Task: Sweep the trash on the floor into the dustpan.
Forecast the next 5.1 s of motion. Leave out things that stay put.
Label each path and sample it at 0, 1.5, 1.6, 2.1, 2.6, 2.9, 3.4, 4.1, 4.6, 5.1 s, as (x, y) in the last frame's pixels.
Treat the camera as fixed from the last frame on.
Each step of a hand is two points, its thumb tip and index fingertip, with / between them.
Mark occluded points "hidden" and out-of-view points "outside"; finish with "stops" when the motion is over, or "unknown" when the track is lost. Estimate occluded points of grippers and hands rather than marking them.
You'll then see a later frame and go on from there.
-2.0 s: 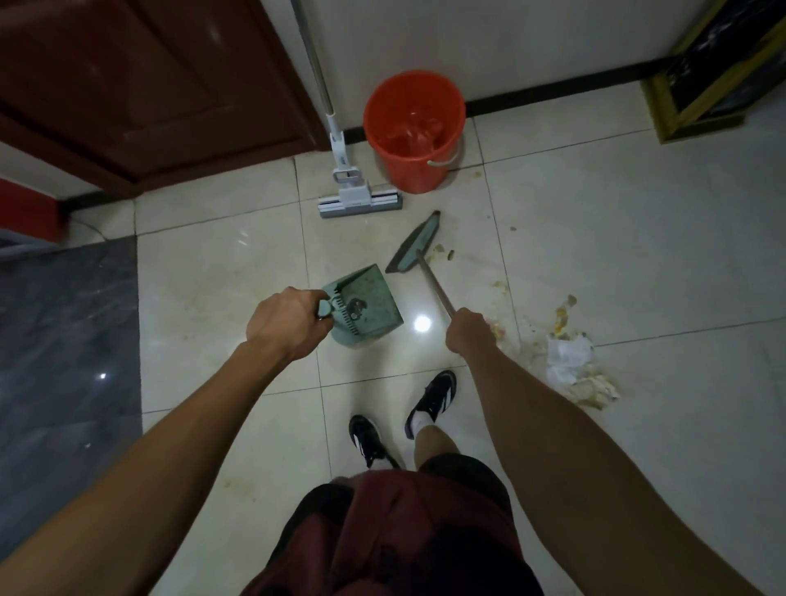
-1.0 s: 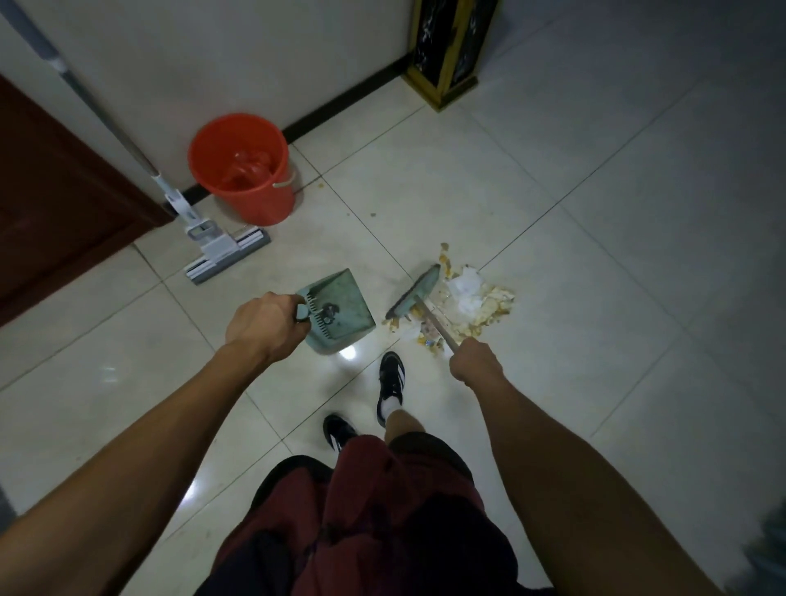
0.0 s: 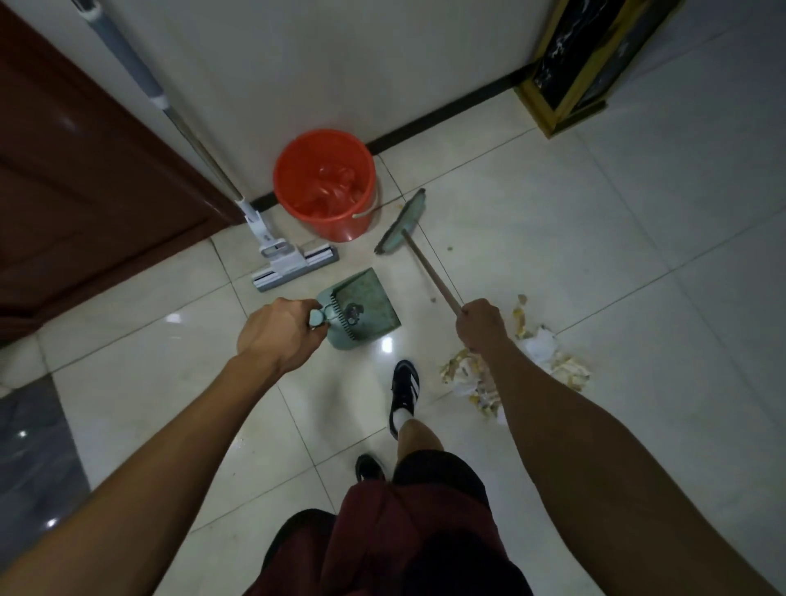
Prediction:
green broom with metal handle: (409, 238) (487, 424) (498, 436) (558, 381) (589, 390) (573, 440) (526, 507) (551, 510) (620, 465) (683, 448)
green long-handled dustpan: (357, 310) (390, 434) (406, 444) (464, 457) (488, 462) (482, 499) (443, 579) (484, 586) (538, 590) (550, 583)
pile of paper and food scraps: (536, 356) (536, 356) (536, 356) (536, 356) (536, 356) (532, 388) (531, 422) (561, 445) (594, 477) (594, 477)
left hand: (321, 321)/(317, 324) (361, 435)/(359, 423) (377, 444)/(374, 431) (436, 456)/(428, 449) (460, 465)/(452, 459) (455, 496)/(446, 488) (409, 579)/(404, 568) (458, 584)/(449, 574) (511, 579)/(502, 575) (524, 576)/(513, 567)
right hand: (464, 320)/(463, 325) (519, 534)/(518, 532) (532, 547)/(531, 547) (582, 503)/(573, 493) (607, 477)/(600, 481) (568, 551)/(560, 539) outside outside outside outside

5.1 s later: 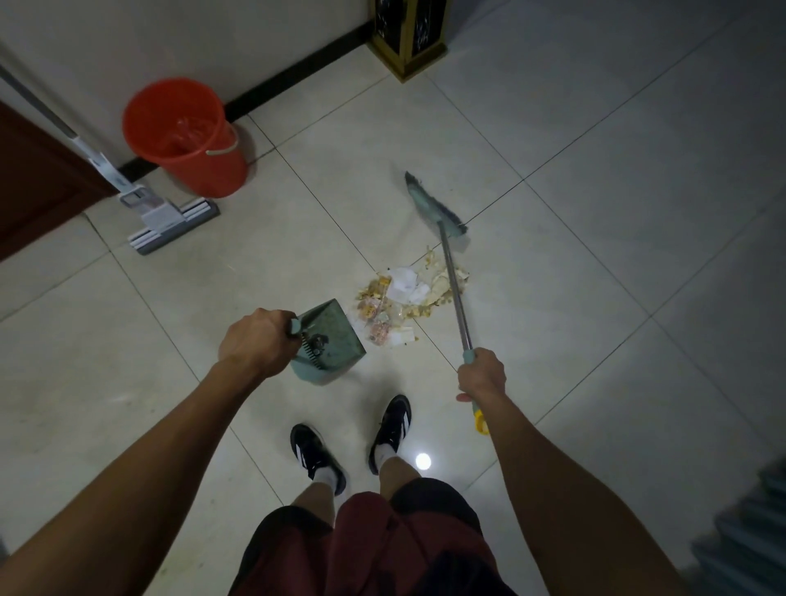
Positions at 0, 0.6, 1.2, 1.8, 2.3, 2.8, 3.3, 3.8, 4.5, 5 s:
green broom with metal handle: (442, 231) (462, 282) (393, 304) (334, 339) (309, 365) (279, 322) (292, 336) (365, 369) (453, 360) (359, 388)
green long-handled dustpan: (325, 342) (332, 331) (313, 335) (289, 355) (261, 375) (208, 387) (201, 398) (267, 410) (323, 420) (311, 415)
pile of paper and food scraps: (407, 295) (407, 295) (373, 316) (319, 345) (282, 359) (233, 367) (228, 377) (287, 385) (336, 390) (320, 391)
left hand: (296, 334)/(291, 334) (298, 324)/(296, 325) (284, 330)/(279, 334) (260, 359)/(256, 364) (229, 373)/(227, 379) (169, 388)/(164, 393) (156, 392)/(153, 400) (235, 390)/(232, 394) (273, 414)/(269, 416) (268, 410)/(261, 416)
right hand: (469, 373)/(468, 361) (485, 362)/(489, 360) (436, 397)/(436, 385) (391, 443)/(389, 419) (381, 465)/(373, 435) (345, 407)/(354, 395) (370, 408)/(371, 402) (448, 469)/(451, 456) (484, 457)/(490, 449) (398, 489)/(401, 483)

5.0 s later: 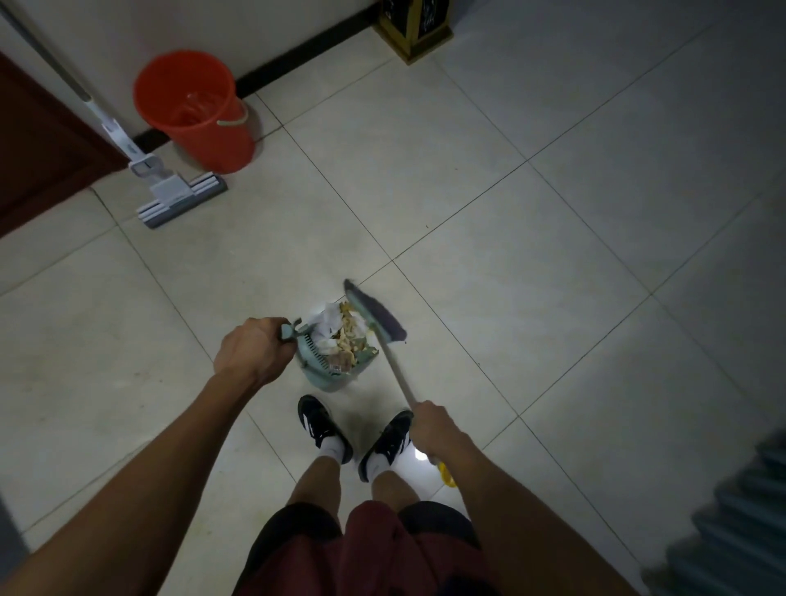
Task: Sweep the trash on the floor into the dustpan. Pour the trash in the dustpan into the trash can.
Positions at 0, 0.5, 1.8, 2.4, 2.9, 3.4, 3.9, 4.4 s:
green broom with metal handle: (377, 332) (344, 346) (225, 128) (63, 4) outside outside outside outside
green long-handled dustpan: (334, 347) (303, 353) (154, 134) outside outside outside outside outside
pile of paper and food scraps: (339, 334) (328, 335) (254, 163) (161, 91) (138, 56) (148, 66) (179, 77) (207, 114)
left hand: (293, 339)/(287, 345) (271, 341)/(264, 348) (81, 126)/(81, 130) outside outside outside outside outside
right hand: (416, 426)/(418, 423) (400, 425)/(398, 415) (311, 222)/(310, 213) (187, 112)/(184, 118) (144, 56)/(148, 52) (177, 41)/(179, 49) (190, 39)/(196, 48) (191, 41)/(195, 50)

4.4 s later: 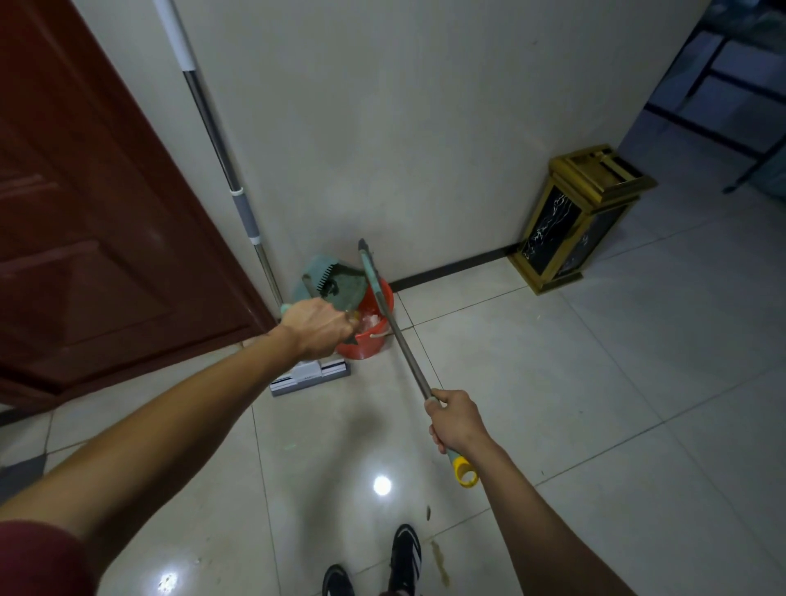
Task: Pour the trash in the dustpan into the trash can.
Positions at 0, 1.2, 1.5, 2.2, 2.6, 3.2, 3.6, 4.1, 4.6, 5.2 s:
green broom with metal handle: (383, 305) (385, 322) (388, 330) (409, 513) outside (495, 578) outside outside outside outside
green long-handled dustpan: (334, 286) (336, 307) (331, 321) (318, 593) outside outside outside outside outside outside
left hand: (341, 329)/(346, 322) (343, 354)/(344, 353) (329, 354)/(334, 348) outside/(294, 589) outside outside outside outside outside outside
right hand: (434, 402)/(428, 397) (436, 415)/(428, 408) (439, 428)/(430, 421) outside outside outside outside outside outside outside

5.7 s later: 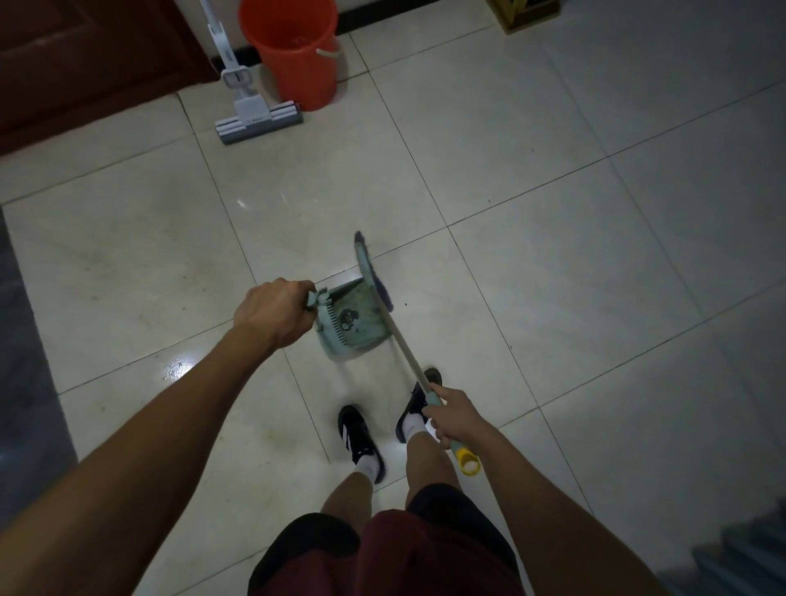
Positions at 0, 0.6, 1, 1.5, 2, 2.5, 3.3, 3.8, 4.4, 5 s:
green broom with metal handle: (378, 301) (386, 282) (354, 306) (360, 284) (320, 331) (321, 291) (299, 302) (414, 181) (429, 20) outside
green long-handled dustpan: (352, 318) (333, 341) (328, 341) (307, 356) (296, 364) (272, 376) (278, 362) (336, 220) outside outside
left hand: (314, 305)/(311, 301) (272, 331)/(268, 331) (276, 332)/(271, 330) (248, 350)/(243, 346) (248, 359)/(245, 358) (213, 381)/(206, 381) (228, 356)/(225, 357) (262, 205)/(256, 209) outside outside
right hand: (431, 414)/(432, 386) (449, 410)/(450, 383) (421, 428)/(425, 401) (434, 409)/(430, 379) (402, 431)/(398, 409) (397, 385)/(392, 365) (405, 412)/(401, 381) (491, 296)/(483, 270) (482, 112)/(474, 107) outside

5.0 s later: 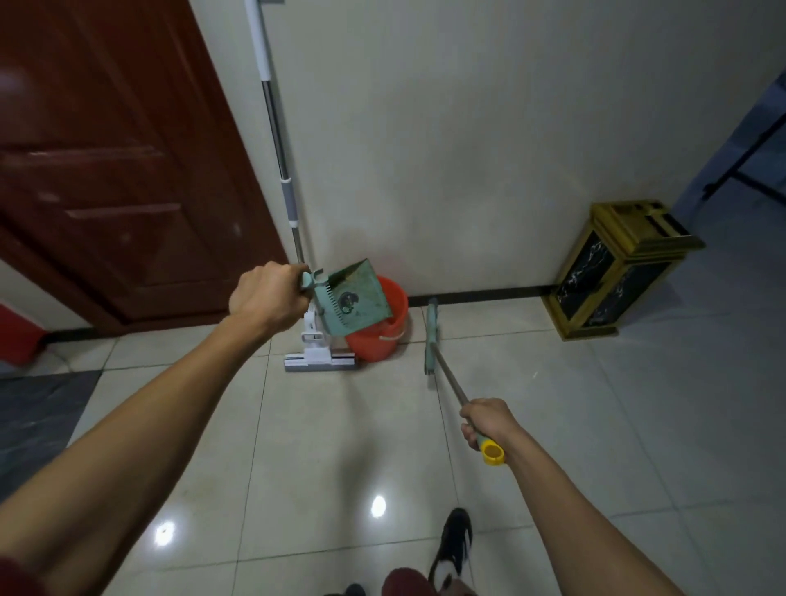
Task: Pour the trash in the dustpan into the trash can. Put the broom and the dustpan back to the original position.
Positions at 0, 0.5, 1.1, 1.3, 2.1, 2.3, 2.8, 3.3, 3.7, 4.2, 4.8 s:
green broom with metal handle: (434, 349) (466, 313) (470, 299) (469, 297) (464, 301) (465, 301) (505, 281) (558, 280) (546, 270) (519, 238) (516, 228)
green long-handled dustpan: (352, 299) (402, 269) (408, 245) (411, 246) (421, 271) (421, 262) (469, 243) (516, 263) (508, 267) (491, 239) (494, 235)
left hand: (312, 292)/(307, 288) (387, 292)/(393, 291) (414, 270)/(415, 274) (423, 288)/(418, 290) (430, 317)/(429, 307) (427, 301)/(421, 300) (461, 241)/(456, 236) (496, 253)/(493, 257) (493, 259)/(492, 261) (481, 243)/(480, 242) (502, 261)/(495, 260)
right hand: (467, 420)/(465, 416) (506, 362)/(501, 363) (504, 350)/(499, 351) (501, 348)/(498, 348) (498, 353)/(495, 353) (502, 353)/(498, 353) (537, 338)/(531, 336) (587, 338)/(581, 338) (580, 313)/(575, 314) (551, 259)/(547, 267) (536, 245)/(539, 248)

